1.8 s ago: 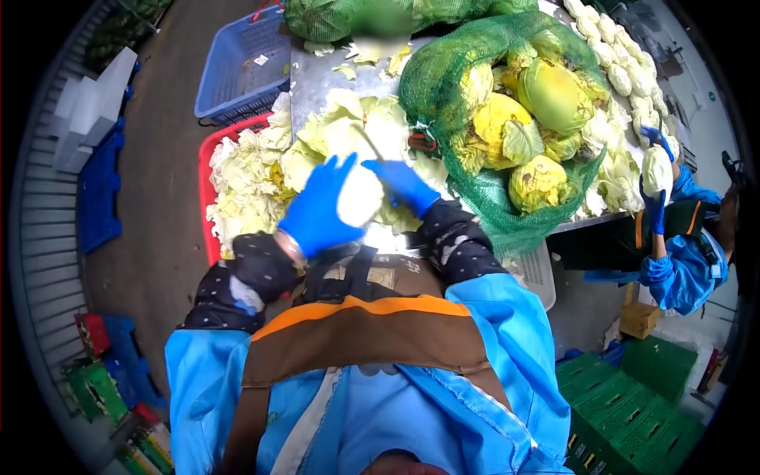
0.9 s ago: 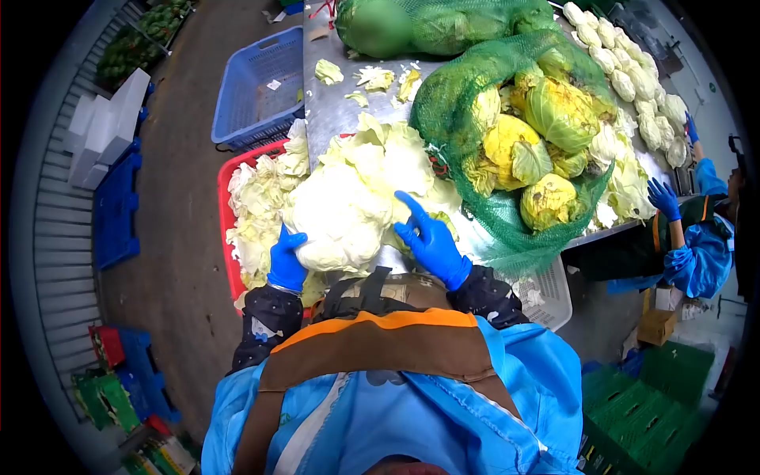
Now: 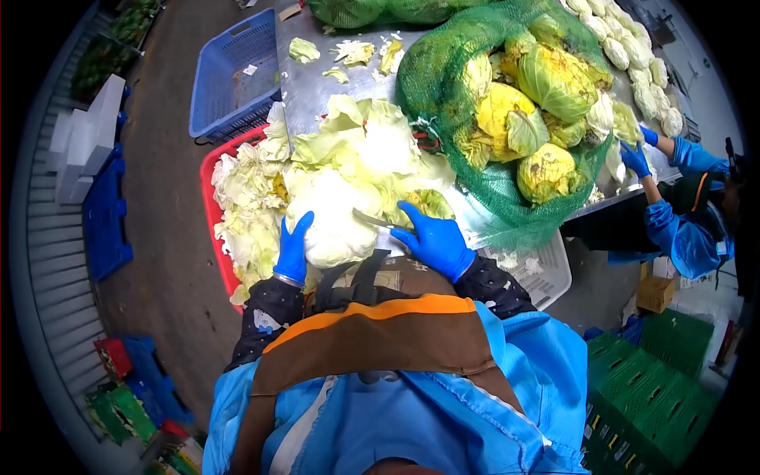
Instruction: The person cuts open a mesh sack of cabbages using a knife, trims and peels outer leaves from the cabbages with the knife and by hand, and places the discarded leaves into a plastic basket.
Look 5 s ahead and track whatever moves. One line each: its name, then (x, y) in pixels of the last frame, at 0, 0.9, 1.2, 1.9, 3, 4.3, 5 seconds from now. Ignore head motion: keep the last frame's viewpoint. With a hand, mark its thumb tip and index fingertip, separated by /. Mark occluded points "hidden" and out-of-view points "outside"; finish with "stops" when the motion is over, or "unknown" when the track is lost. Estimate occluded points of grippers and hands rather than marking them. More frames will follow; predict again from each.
pale peeled cabbage: (335, 221) (335, 221) (288, 213) (271, 220) (324, 235) (324, 224) (407, 246)
curved knife: (382, 222) (357, 178) (387, 172) (339, 230) (391, 248) (444, 147) (495, 169)
left hand: (309, 216)/(306, 204) (314, 222)/(303, 206) (240, 229)/(256, 207) (246, 216)/(275, 187) (300, 230)/(282, 204) (270, 225)/(283, 206) (352, 236)/(374, 179)
right hand: (395, 232)/(404, 203) (359, 197)/(371, 170) (376, 179)/(385, 168) (295, 264)/(287, 193) (408, 259)/(407, 200) (441, 158)/(449, 146) (460, 196)/(442, 179)

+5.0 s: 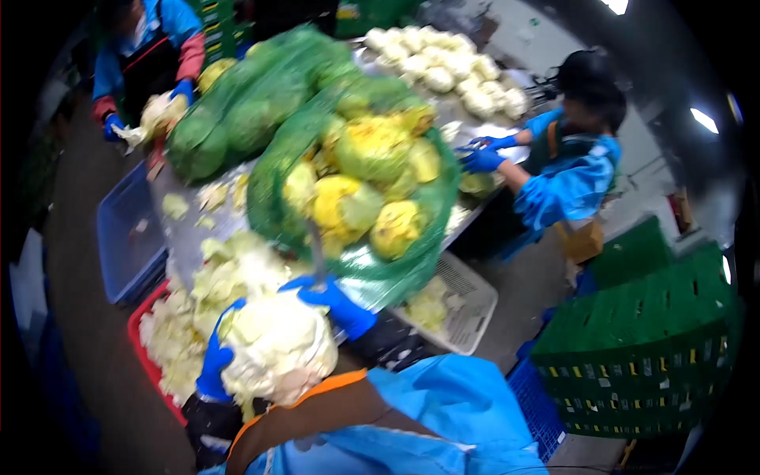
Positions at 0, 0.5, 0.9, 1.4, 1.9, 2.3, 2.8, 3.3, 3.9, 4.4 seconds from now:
pale peeled cabbage: (277, 347) (249, 338) (250, 343) (257, 336) (244, 339) (246, 343) (241, 341) (235, 344) (245, 342) (239, 345)
curved knife: (317, 261) (301, 292) (289, 332) (292, 315) (288, 301) (268, 262) (318, 248) (289, 298) (278, 295) hidden
left hand: (229, 353)/(239, 307) (218, 361)/(210, 323) (224, 367)/(213, 331) (237, 362)/(214, 327) (226, 371)/(215, 332) (231, 376)/(211, 318) (233, 387)/(221, 342) (228, 355)/(182, 300) (207, 310)/(204, 296) (220, 356)/(208, 306)
right hand: (297, 295)/(284, 288) (305, 299)/(296, 258) (302, 337)/(285, 303) (299, 322)/(289, 297) (272, 323)/(265, 277) (261, 287)/(260, 277) (284, 281)/(286, 259) (284, 329)/(274, 308) (277, 334)/(265, 306) (282, 341)/(260, 305)

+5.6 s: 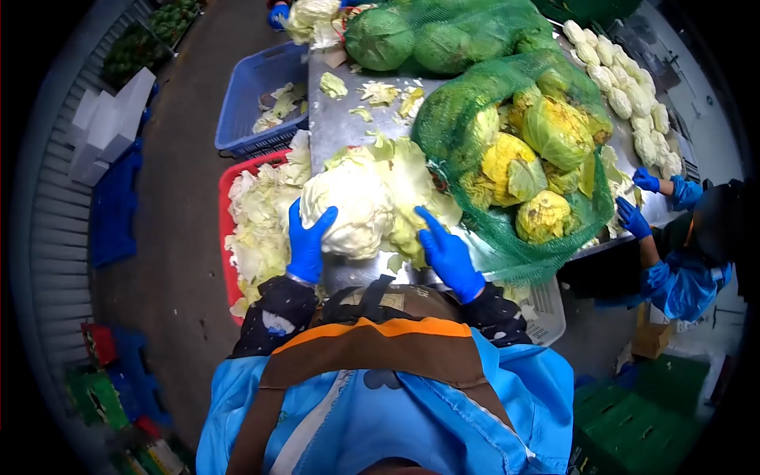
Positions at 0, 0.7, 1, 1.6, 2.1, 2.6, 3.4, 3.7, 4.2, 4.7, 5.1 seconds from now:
pale peeled cabbage: (347, 211) (349, 214) (348, 214) (332, 219) (339, 228) (353, 207) (388, 211) (415, 212) (417, 203) (414, 197) (381, 205)
curved knife: hidden (387, 208) (403, 190) (427, 170) (436, 190) (444, 206) (412, 226) (432, 226) (440, 213) (482, 212) (519, 211)
left hand: (329, 214)/(309, 196) (334, 212)/(320, 197) (327, 216)/(320, 200) (303, 235)/(293, 188) (318, 231)/(308, 198) (299, 196)/(326, 187) (378, 200)/(362, 184) (418, 206)/(388, 190) (416, 187)/(390, 180) (417, 182)/(388, 178) (339, 195)/(362, 193)
right hand: (419, 233)/(421, 209) (398, 214)/(401, 202) (401, 199)/(394, 195) (398, 196)/(403, 149) (396, 235)/(395, 217) (423, 229)/(418, 202) (429, 248)/(439, 204) (440, 245)/(455, 213) (452, 230)/(457, 220) (448, 204)/(452, 201) (465, 252)/(477, 231)

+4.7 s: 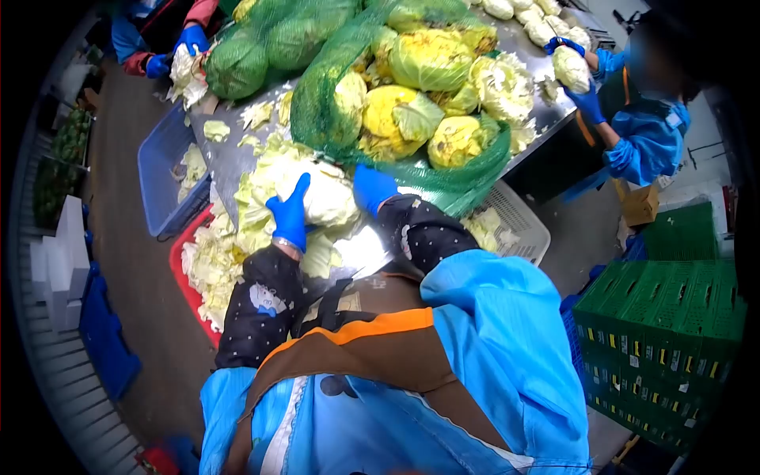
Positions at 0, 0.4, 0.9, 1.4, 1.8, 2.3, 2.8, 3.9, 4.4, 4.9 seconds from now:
pale peeled cabbage: (316, 192) (294, 215) (347, 187) (510, 90) (525, 98) (512, 121) (525, 116) (510, 125) (479, 138) (413, 122)
curved knife: (380, 172) (412, 153) (457, 127) (536, 85) (539, 90) (529, 95) hidden (540, 102) (529, 72) (533, 89)
large pale cabbage leaf: hidden hidden hidden hidden hidden hidden hidden hidden (486, 113) (478, 96)
left hand: (308, 179)/(289, 188) (253, 226)/(273, 213) (286, 194)/(309, 172) (511, 90)/(468, 63) (537, 91)/(515, 60) (503, 87)/(485, 63) (503, 114)/(507, 83) (473, 87)/(456, 76) (456, 127)/(446, 118) (418, 101)/(398, 89)
right hand: (356, 181)/(359, 177) (389, 216)/(391, 192) (449, 147)/(427, 139) (533, 100)/(506, 83) (540, 107)/(512, 87) (537, 120)/(505, 99) (537, 128)/(516, 96) (542, 128)/(509, 101) (519, 90)/(510, 83) (528, 115)/(505, 86)

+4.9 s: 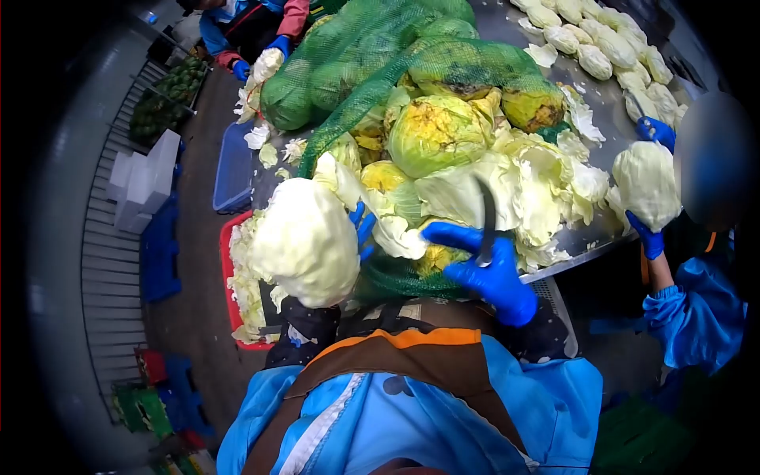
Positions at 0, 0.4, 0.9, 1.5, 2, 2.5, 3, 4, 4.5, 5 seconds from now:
pale peeled cabbage: (308, 242) (424, 230) (443, 229) (505, 186) (599, 111) hidden hidden hidden hidden hidden
curved knife: (488, 228) (497, 227) (521, 219) (558, 216) (607, 165) (534, 81) (296, 237) (232, 250) (264, 261) (299, 271)
wilted yellow outer leaves: hidden hidden hidden hidden hidden hidden hidden (258, 245) (266, 283) (266, 283)
left hand: (309, 226)/(323, 197) (343, 198)/(353, 164) (380, 225)/(377, 189) (310, 213)/(279, 185) (455, 248)/(446, 180) (428, 248)/(410, 195) (328, 274)/(308, 247) (254, 262)/(244, 244) (258, 271)/(255, 261) (261, 269)/(259, 263)
right hand: (441, 271)/(442, 217) (465, 246)/(465, 218) (481, 248)/(487, 219) (547, 205)/(533, 190) (628, 134)/(609, 122) (512, 92)/(504, 81) (296, 263)/(285, 240) (226, 235)/(224, 226) (313, 278)/(316, 269) (297, 273)/(296, 268)

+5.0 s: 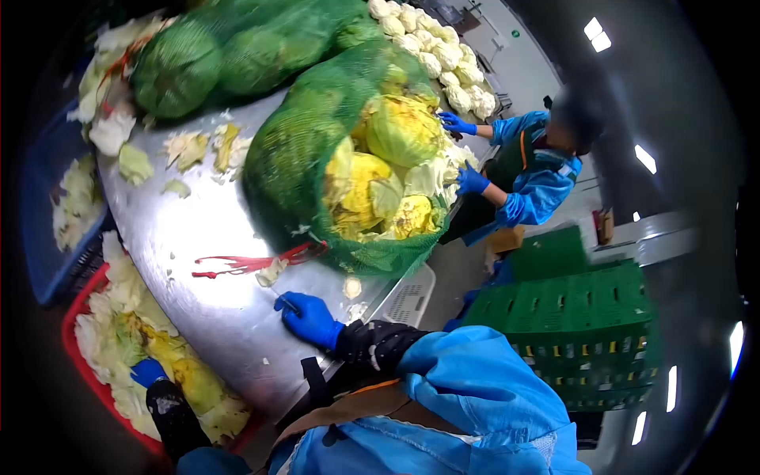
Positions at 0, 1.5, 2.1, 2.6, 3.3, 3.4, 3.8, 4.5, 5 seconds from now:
curved knife: (291, 306) (385, 327) (318, 294) (338, 316) (291, 277) (295, 287) (337, 314) (293, 349) (318, 261)
yellowish cabbage: hidden (345, 283) (293, 331) (314, 305) (305, 302) (288, 322) (276, 362) (275, 356) (275, 352)
left hand: (140, 363)/(130, 356) (334, 290)/(301, 270) (288, 330)/(253, 313) (314, 299)/(290, 278) (298, 294)/(274, 274) (277, 327)/(253, 308) (262, 364)/(209, 367) unknown
right hand: (288, 311)/(280, 306) (379, 292)/(378, 263) (328, 319)/(330, 298) (342, 329)/(338, 316) (307, 298)/(303, 294) (297, 293)/(295, 291) (329, 326)/(320, 306) (320, 357)/(312, 320) (325, 301)/(316, 283)

